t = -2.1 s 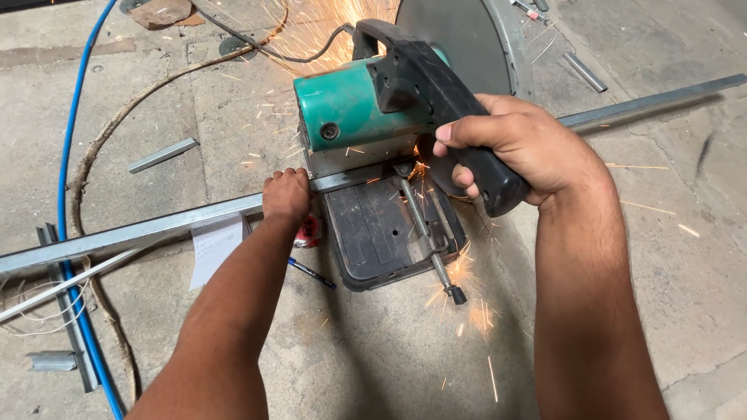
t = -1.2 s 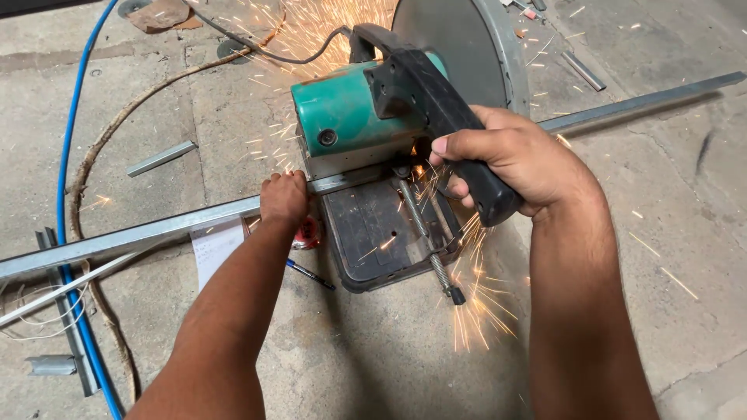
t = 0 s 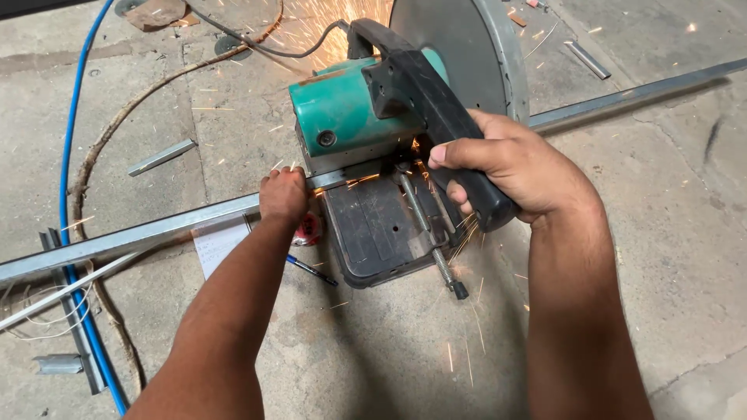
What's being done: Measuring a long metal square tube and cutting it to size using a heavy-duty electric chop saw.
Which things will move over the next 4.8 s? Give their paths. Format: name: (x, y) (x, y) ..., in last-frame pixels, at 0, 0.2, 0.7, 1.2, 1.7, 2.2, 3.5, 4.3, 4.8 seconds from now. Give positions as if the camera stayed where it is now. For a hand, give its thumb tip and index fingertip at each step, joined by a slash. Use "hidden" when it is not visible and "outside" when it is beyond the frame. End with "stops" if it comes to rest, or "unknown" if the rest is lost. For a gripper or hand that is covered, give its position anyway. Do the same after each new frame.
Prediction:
green electric chop saw: (389, 115) (388, 117) (389, 118) (388, 119) (389, 121) (387, 123) (377, 3) outside outside
left hand: (306, 190)/(298, 180) (310, 194)/(297, 180) (309, 195)/(296, 179) (306, 193)/(296, 180) (300, 194)/(294, 182) (310, 198)/(296, 183) (302, 170)/(301, 159) outside outside
right hand: (439, 155)/(436, 144) (437, 156)/(436, 146) (438, 159)/(434, 151) (437, 165)/(432, 151) (440, 168)/(435, 152) (440, 170)/(435, 154) outside outside outside

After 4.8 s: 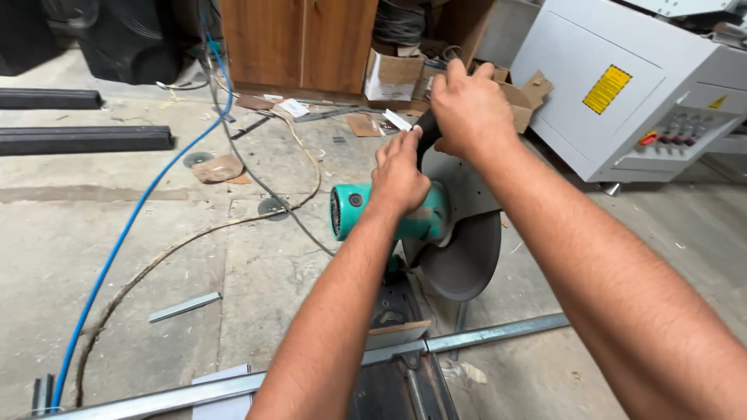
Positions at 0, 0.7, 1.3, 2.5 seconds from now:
green electric chop saw: (414, 222) (419, 243) stops
silver square metal tube: (549, 322) (595, 344) (591, 377) outside
left hand: (410, 170)/(413, 126) outside outside outside
right hand: (447, 145)/(451, 91) (584, 367)/(579, 333) (570, 379)/(569, 366) outside

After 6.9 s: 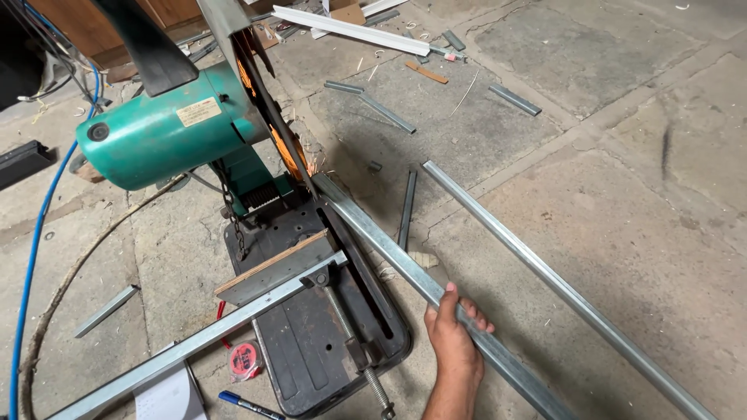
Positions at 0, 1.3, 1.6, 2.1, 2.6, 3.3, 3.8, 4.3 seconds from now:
silver square metal tube: (449, 309) (475, 331) (487, 328) (485, 333) (482, 328) (483, 335) (490, 335) (481, 318)
left hand: (449, 287)/(455, 298) (451, 284)/(452, 285) (463, 280)/(462, 280) (464, 278)/(458, 287) (465, 290)/(462, 293) (461, 296)/(456, 301) (466, 297)/(460, 298) (477, 294)/(470, 298)

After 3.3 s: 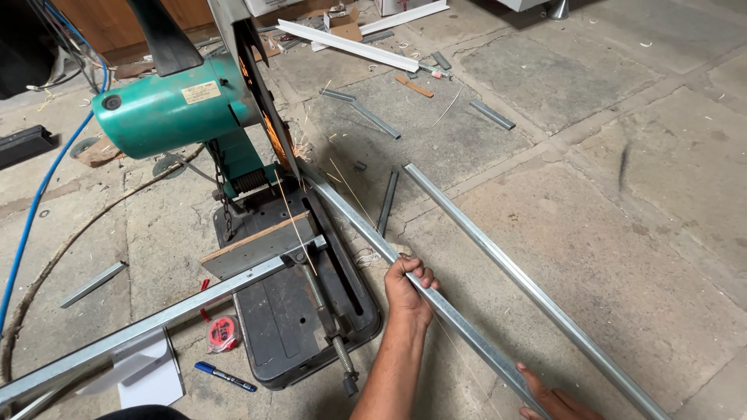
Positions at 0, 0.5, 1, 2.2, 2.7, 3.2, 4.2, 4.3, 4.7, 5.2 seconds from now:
silver square metal tube: (430, 294) (434, 293) (434, 289) (490, 295) (465, 293) (462, 293) (482, 320) (483, 318) (475, 319) (480, 313)
left hand: (413, 260)/(409, 265) (416, 260)/(411, 261) (425, 257)/(420, 261) (447, 260)/(451, 262) (443, 258)/(442, 262) (437, 258)/(440, 256) (439, 247)/(444, 266) (441, 250)/(443, 267) (438, 249)/(439, 275) (438, 260)/(440, 266)

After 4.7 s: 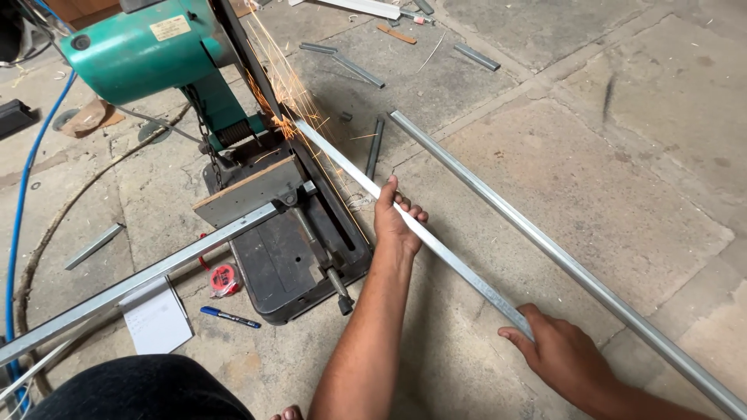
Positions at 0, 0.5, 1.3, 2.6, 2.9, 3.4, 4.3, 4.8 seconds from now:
silver square metal tube: (430, 239) (433, 233) (433, 234) (459, 253) (456, 244) (448, 215) stops
left hand: (392, 177)/(394, 202) (392, 187)/(396, 194) (395, 190)/(399, 193) (407, 195)/(395, 206) (412, 198)/(387, 202) (417, 181)/(369, 179) stops
right hand: (505, 334)/(520, 316) (511, 329)/(538, 320) (512, 330)/(537, 319) (530, 288)/(545, 331) (531, 281)/(544, 328) (537, 259)/(552, 299) (541, 253)/(560, 292) (543, 255)/(560, 294)

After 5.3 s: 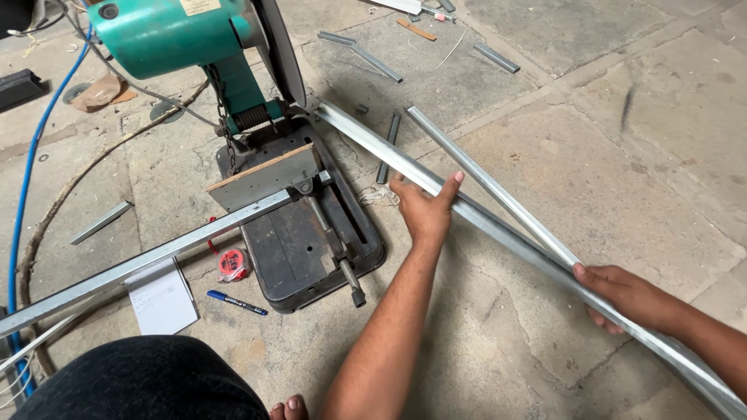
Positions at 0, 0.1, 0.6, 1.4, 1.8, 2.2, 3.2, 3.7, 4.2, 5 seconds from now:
silver square metal tube: (484, 222) (484, 227) (463, 252) (457, 252) (457, 254) (456, 249) (465, 243) stops
left hand: (458, 175)/(404, 172) (457, 180)/(406, 179) (418, 191)/(394, 191) (411, 181)/(384, 179) (409, 182)/(383, 179) (411, 181)/(387, 179) (419, 175)/(400, 173) stops
right hand: (576, 267)/(577, 292) (571, 272)/(578, 308) (538, 288)/(549, 341) (532, 289)/(535, 342) (528, 294)/(531, 346) (529, 292)/(536, 345) (539, 288)/(541, 340) stops

